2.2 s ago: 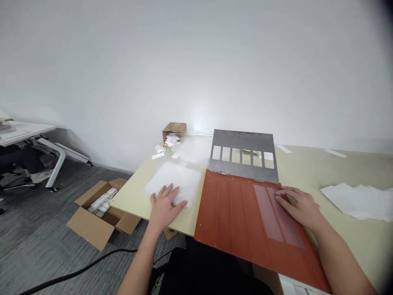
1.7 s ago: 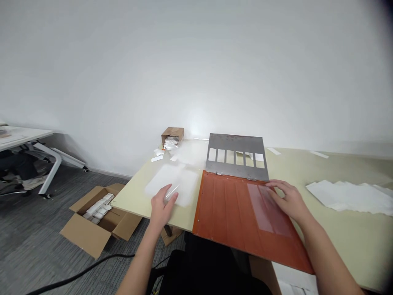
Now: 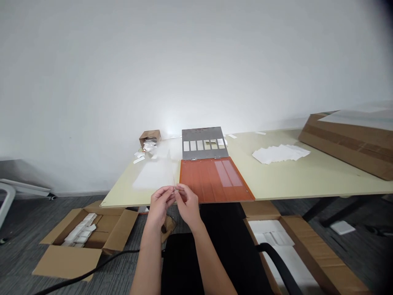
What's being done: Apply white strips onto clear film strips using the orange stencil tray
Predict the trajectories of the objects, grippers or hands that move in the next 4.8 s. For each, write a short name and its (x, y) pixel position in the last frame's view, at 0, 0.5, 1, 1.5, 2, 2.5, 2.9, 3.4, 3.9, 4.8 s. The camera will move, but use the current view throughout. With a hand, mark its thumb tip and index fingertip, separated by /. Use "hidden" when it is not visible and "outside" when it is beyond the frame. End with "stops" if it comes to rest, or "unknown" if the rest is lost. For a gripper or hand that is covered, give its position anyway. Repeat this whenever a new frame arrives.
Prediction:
clear plastic backing sheet: (174, 176) (181, 179) (183, 184) (182, 188) (180, 188) (170, 189) (174, 182) hidden hidden (180, 181)
left hand: (174, 188)/(175, 190) (180, 198)/(182, 200) (178, 195)/(174, 188) (175, 195)/(178, 194) (169, 194)/(173, 194) (164, 192)/(169, 195) (167, 186)/(172, 190) (167, 185)/(173, 189) (168, 184)/(173, 187) (177, 182)/(181, 184)
right hand: (176, 192)/(175, 186) (180, 193)/(181, 188) (180, 194)/(178, 186) (179, 195)/(174, 191) (174, 192)/(173, 195) (169, 191)/(171, 192) (172, 185)/(174, 186) (173, 185)/(176, 185) (171, 184)/(171, 183) (186, 168)/(184, 171)

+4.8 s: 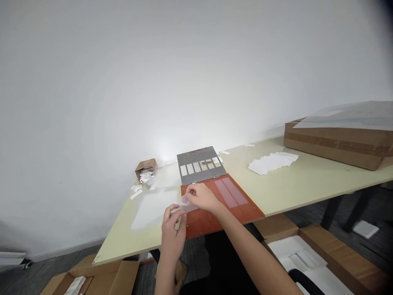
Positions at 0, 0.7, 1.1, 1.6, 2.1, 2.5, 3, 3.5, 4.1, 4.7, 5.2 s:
clear plastic backing sheet: (185, 211) (194, 218) (193, 221) (188, 225) (188, 226) (189, 226) (177, 232) (173, 235) (171, 238) stops
frosted film strip: (186, 202) (208, 194) (212, 193) (213, 193) (218, 195) (217, 195) (211, 198) stops
left hand: (183, 214)/(187, 215) (199, 237)/(205, 240) (195, 244)/(202, 248) (190, 243)/(194, 246) (186, 241)/(190, 241) (184, 240)/(187, 240) (173, 233)/(176, 236) (169, 227)/(172, 238) (167, 232)/(171, 242) (170, 234)/(172, 242) (170, 235)/(173, 242)
right hand: (190, 195)/(188, 199) (205, 181)/(207, 178) (210, 181)/(213, 178) (211, 190)/(212, 185) (214, 193)/(215, 187) (213, 193)/(214, 187) (175, 221)/(171, 212) (168, 220)/(166, 217) (168, 217)/(169, 223) stops

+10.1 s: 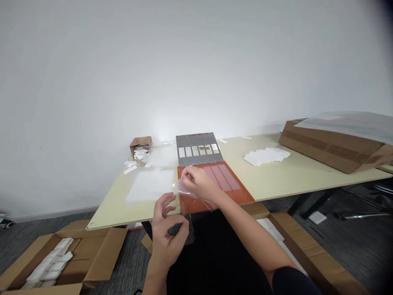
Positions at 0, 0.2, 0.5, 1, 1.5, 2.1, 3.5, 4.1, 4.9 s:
clear plastic backing sheet: (183, 206) (185, 207) (183, 211) (179, 216) (184, 216) (184, 215) (172, 225) (170, 228) (161, 230)
frosted film strip: (183, 185) (186, 181) (196, 181) (201, 181) stops
left hand: (182, 217)/(187, 225) (183, 222)/(189, 228) (188, 234)/(195, 242) (184, 244)/(189, 251) (180, 238)/(184, 248) (177, 237)/(180, 246) (167, 223)/(163, 219) (162, 225)/(157, 221) (161, 252)/(166, 243)
right hand: (185, 180)/(185, 182) (188, 173)/(188, 176) (195, 168)/(197, 169) (199, 169)/(202, 165) (200, 175)/(203, 171) (201, 175)/(203, 171) (164, 224)/(165, 213) (170, 224)/(166, 220) (175, 233)/(170, 237)

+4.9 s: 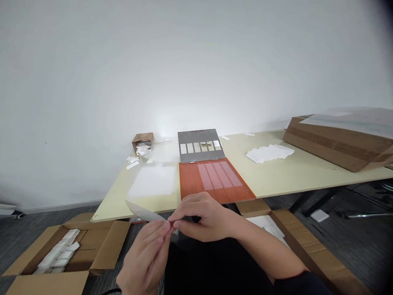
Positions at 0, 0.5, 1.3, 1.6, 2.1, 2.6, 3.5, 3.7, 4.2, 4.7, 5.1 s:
clear plastic backing sheet: (161, 223) (165, 224) (178, 217) (182, 217) (188, 217) (187, 215) (181, 217) (180, 216) (178, 215) (169, 208) (157, 198)
frosted film strip: hidden hidden (179, 204) (180, 199) (175, 196) (173, 195) (198, 181) stops
right hand: (176, 225)/(170, 230) (177, 218)/(172, 226) (178, 197)/(179, 201) (182, 191)/(184, 197) (181, 188)/(182, 192) (183, 183)/(184, 188) (193, 164)/(195, 162) (193, 164)/(195, 163) (195, 171)/(195, 167) stops

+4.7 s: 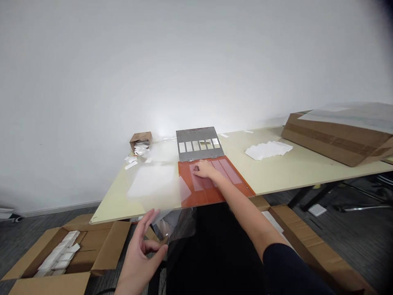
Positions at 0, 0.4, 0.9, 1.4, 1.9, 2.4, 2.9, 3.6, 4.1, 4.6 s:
clear plastic backing sheet: (169, 208) (156, 198) (151, 191) (149, 206) (149, 213) (149, 217) (143, 221) (148, 215) (161, 222) (167, 224)
frosted film strip: hidden hidden hidden hidden hidden hidden hidden hidden (165, 191) (185, 177)
left hand: (166, 241)/(152, 212) (159, 232)/(142, 209) (146, 215)/(128, 201) (152, 220)/(149, 212) (157, 224)/(153, 217) (156, 226)/(155, 220) (136, 234)/(140, 204) (127, 221)/(139, 202) (135, 225)/(149, 208) (147, 222)/(157, 210)
right hand: (193, 171)/(194, 167) (193, 171)/(194, 167) (181, 174)/(179, 170) (146, 221)/(147, 209) (149, 216)/(151, 213) (154, 213)/(152, 217) (152, 222)/(152, 223) (152, 219)/(151, 220) (168, 179)/(168, 185) (187, 159)/(187, 163)

